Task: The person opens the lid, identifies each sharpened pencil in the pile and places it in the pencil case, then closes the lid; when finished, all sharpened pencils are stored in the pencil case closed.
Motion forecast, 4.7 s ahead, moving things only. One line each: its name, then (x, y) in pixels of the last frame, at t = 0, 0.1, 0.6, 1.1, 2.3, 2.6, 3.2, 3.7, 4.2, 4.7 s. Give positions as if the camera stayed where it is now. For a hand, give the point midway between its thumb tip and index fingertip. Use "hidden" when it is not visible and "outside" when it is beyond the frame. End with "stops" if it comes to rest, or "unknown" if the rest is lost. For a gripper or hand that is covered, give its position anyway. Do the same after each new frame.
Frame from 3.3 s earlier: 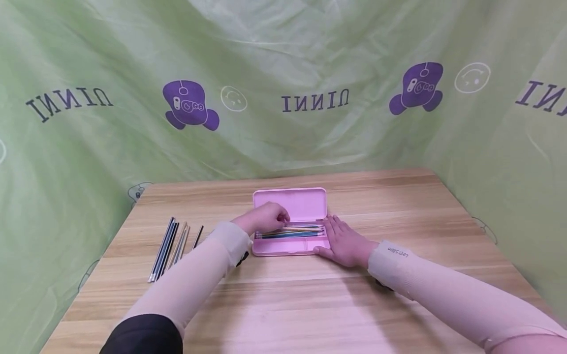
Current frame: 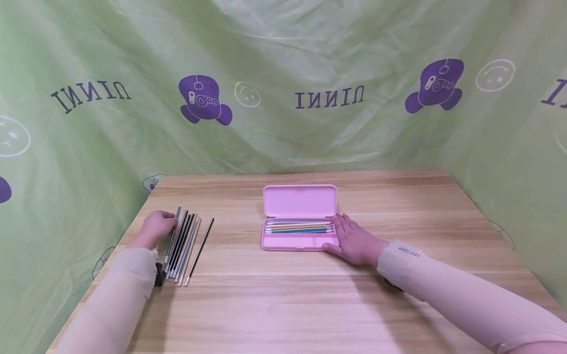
teal pencil with eraser: hidden (175, 229) (210, 206) (256, 196) (299, 215) (301, 220) (301, 224) stops

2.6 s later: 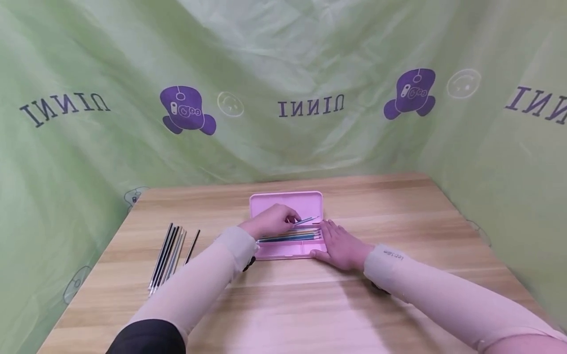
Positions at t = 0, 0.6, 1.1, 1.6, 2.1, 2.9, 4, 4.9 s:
teal and silver pencil: (173, 259) (173, 259) hidden hidden hidden (176, 263) (184, 234) (240, 199)
left hand: (297, 225) (293, 228) (256, 214) (185, 221) (174, 243) (180, 244) (183, 216) (239, 185)

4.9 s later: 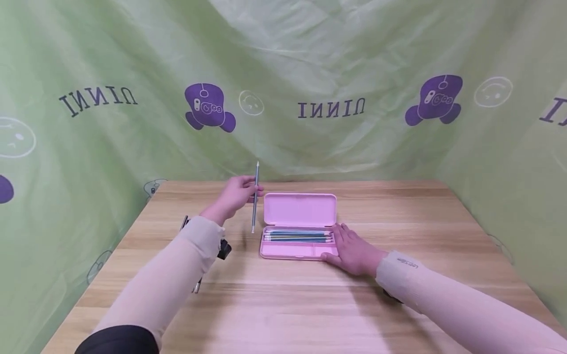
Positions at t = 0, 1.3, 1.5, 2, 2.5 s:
teal and silver pencil: (255, 197) (299, 221) (298, 226) (300, 232) (298, 233)
left hand: (255, 183) (310, 221) (312, 227) (309, 229) (279, 190)

